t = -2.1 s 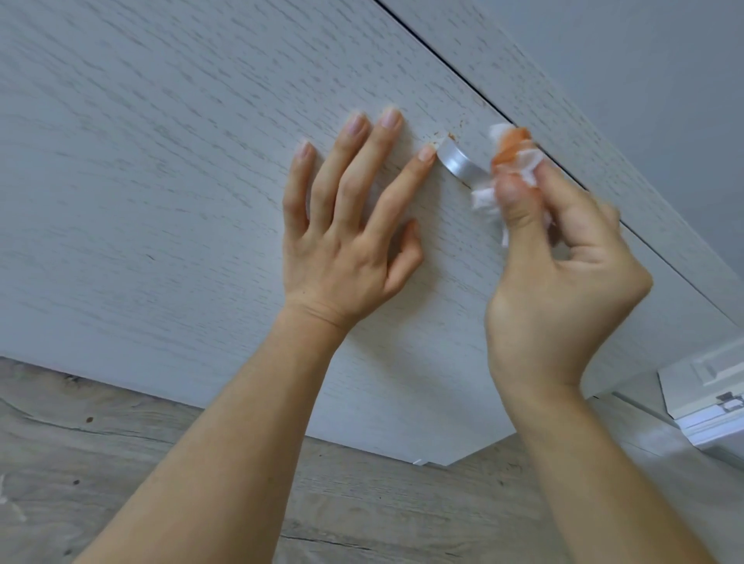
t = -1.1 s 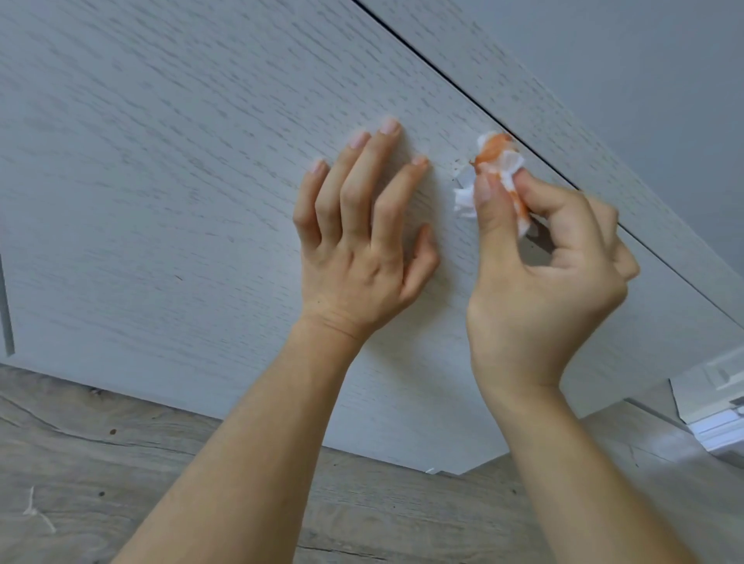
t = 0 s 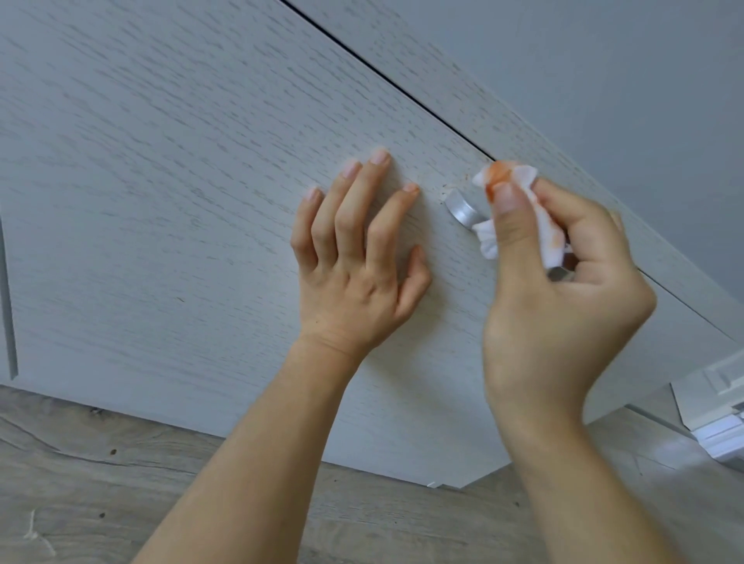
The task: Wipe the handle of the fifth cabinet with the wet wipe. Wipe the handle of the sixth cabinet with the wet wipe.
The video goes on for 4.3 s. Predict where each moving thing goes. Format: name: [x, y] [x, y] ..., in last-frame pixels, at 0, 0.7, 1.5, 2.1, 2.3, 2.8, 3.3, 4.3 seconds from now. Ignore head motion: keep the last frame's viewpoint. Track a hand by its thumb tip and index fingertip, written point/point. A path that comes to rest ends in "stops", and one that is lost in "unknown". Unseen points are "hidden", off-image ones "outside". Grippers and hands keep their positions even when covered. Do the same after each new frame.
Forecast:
white wet wipe with orange stains: [518, 207] [473, 208] [570, 267] [577, 272] [525, 221] [94, 156] outside outside
left hand: [410, 236]/[400, 184] [414, 236]/[395, 182] [406, 241]/[400, 185] [400, 256]/[397, 193] [341, 258]/[338, 190] outside outside outside
right hand: [515, 180]/[519, 177] [447, 187]/[460, 200] [554, 258]/[585, 274] [569, 247]/[607, 273] [512, 178]/[553, 217] [36, 110]/[84, 139] outside outside

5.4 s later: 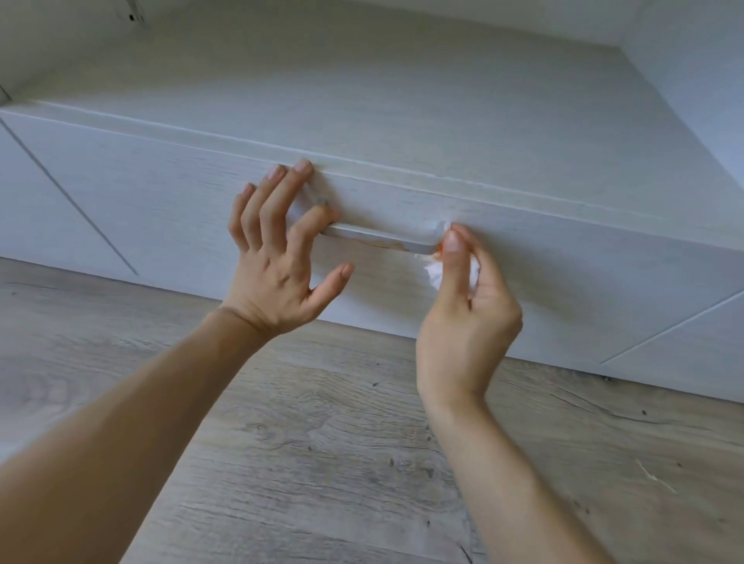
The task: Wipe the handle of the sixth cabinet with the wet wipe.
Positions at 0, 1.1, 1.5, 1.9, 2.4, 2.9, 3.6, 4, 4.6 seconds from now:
white wet wipe with orange stains: [444, 266] [438, 258] [440, 251] [480, 263] [447, 253] [427, 248] [413, 244] [419, 240] [401, 243]
left hand: [350, 253]/[329, 207] [358, 252]/[335, 205] [349, 258]/[335, 193] [348, 256]/[335, 193] [347, 257]/[334, 191] [344, 258]/[318, 180] [349, 264]/[300, 187] stops
right hand: [455, 236]/[448, 228] [455, 242]/[448, 233] [438, 252]/[446, 236] [471, 262]/[480, 243] [443, 253]/[452, 231] [418, 243]/[427, 227] [400, 236]/[407, 229] [401, 235]/[410, 233] [390, 234]/[388, 230]

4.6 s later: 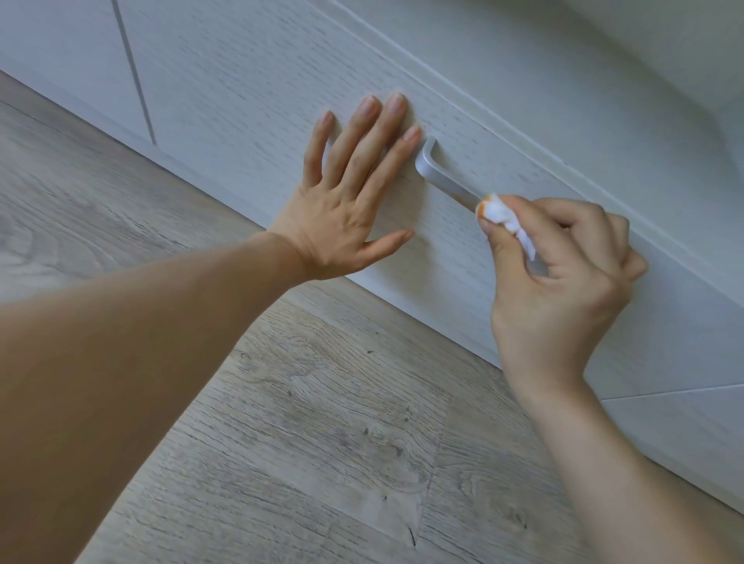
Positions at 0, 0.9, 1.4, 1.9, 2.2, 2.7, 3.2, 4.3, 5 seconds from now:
white wet wipe with orange stains: [501, 217] [480, 204] [477, 187] [465, 192] [482, 181] [446, 160] [453, 145] [522, 227] [553, 241]
left hand: [412, 214]/[399, 112] [409, 215]/[400, 115] [412, 215]/[404, 117] [402, 213]/[401, 118] [395, 201]/[392, 112] [387, 189]/[376, 101] [389, 193]/[380, 106] [380, 195]/[375, 100] [378, 200]/[379, 96]
right hand: [494, 203]/[491, 199] [475, 190]/[472, 179] [467, 177]/[471, 171] [458, 174]/[460, 169] [465, 166]/[470, 164] [429, 131]/[429, 174] [438, 118]/[433, 163] [513, 208]/[507, 221] [557, 210]/[524, 246]

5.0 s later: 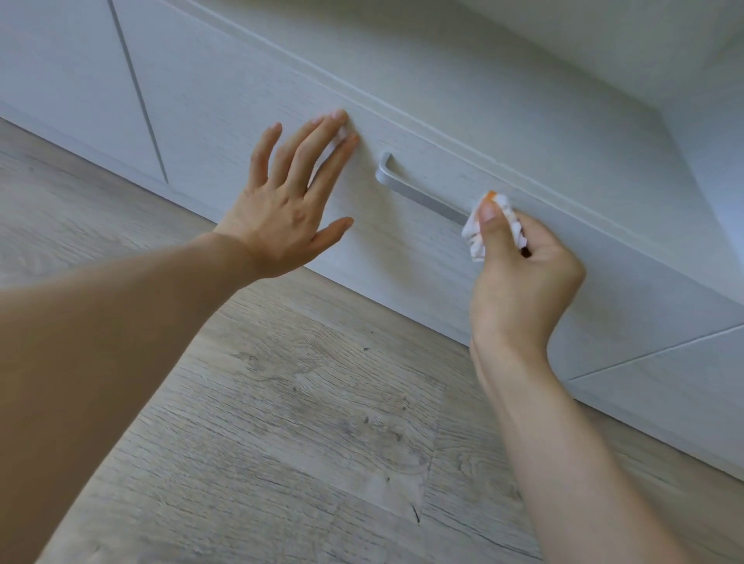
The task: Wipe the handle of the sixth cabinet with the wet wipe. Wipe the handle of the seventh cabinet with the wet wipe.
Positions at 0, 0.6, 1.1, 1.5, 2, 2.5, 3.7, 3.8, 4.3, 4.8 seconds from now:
white wet wipe with orange stains: [491, 224] [369, 41] hidden hidden hidden hidden outside outside outside outside
left hand: [352, 208]/[342, 126] [282, 139]/[290, 52] unknown
right hand: [491, 200]/[469, 231] [346, 4]/[355, 75] unknown

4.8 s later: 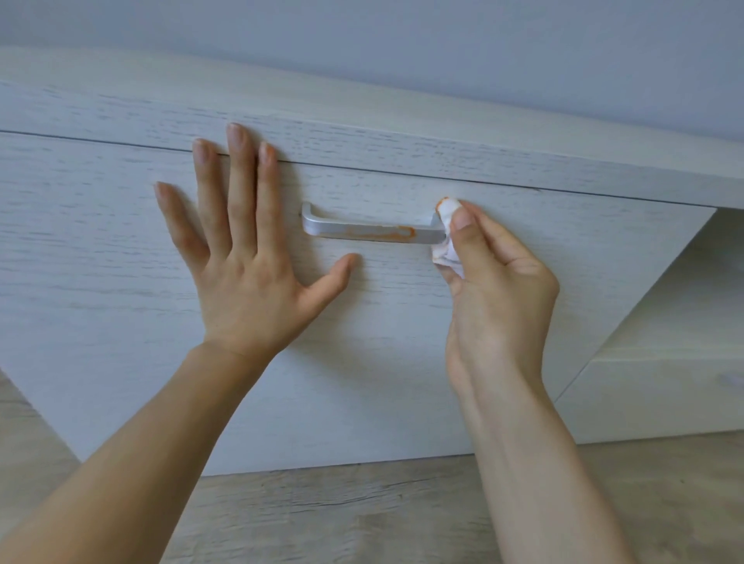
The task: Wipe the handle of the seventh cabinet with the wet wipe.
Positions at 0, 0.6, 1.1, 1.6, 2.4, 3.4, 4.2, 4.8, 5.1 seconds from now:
white wet wipe with orange stains: [448, 235] [453, 245] [449, 238] [447, 247] [395, 247] [358, 238] [349, 240] [322, 242] [355, 246]
left hand: [350, 236]/[246, 143] [352, 236]/[246, 143] [353, 233]/[246, 142] [354, 233]/[244, 141] [353, 235]/[248, 143] [321, 262]/[232, 181] [321, 262]/[235, 182] [306, 262]/[227, 190] [312, 267]/[229, 191]
right hand: [454, 214]/[453, 200] [458, 240]/[471, 214] [460, 218]/[451, 205] [434, 234]/[450, 230] [392, 234]/[397, 231] [356, 233]/[363, 223] [337, 231]/[351, 214] [317, 216]/[318, 226] [336, 221]/[347, 229]

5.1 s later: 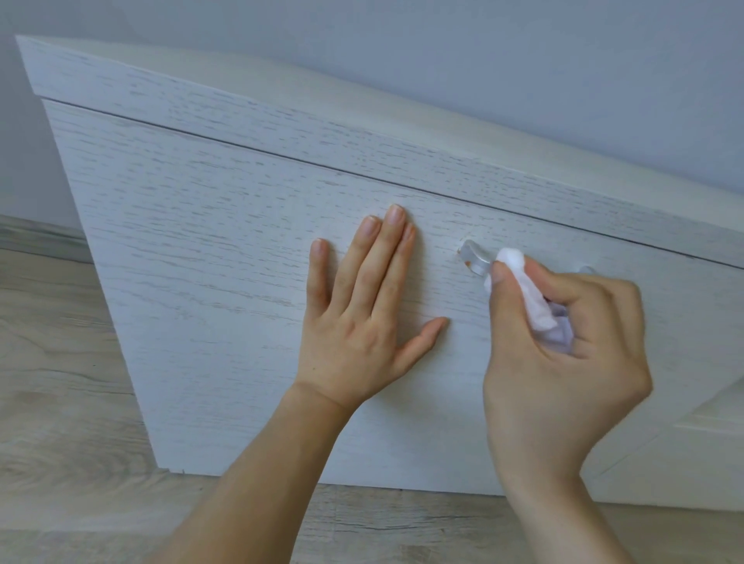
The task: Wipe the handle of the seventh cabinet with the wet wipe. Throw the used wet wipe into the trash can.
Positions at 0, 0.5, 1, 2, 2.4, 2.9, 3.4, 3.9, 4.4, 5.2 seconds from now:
white wet wipe with orange stains: [527, 293] [474, 270] [537, 295] [583, 306] [610, 297] [603, 294] [564, 249] outside hidden hidden
left hand: [438, 297]/[390, 217] [434, 296]/[393, 216] [435, 297]/[389, 216] [436, 295]/[390, 214] [441, 297]/[444, 225] [444, 300]/[440, 228] [439, 328]/[437, 254] outside unknown
right hand: [512, 266]/[516, 273] [481, 252]/[478, 260] [532, 267]/[539, 262] [587, 285]/[592, 280] [622, 269]/[622, 261] [602, 272]/[600, 265] [554, 226]/[560, 214] outside unknown

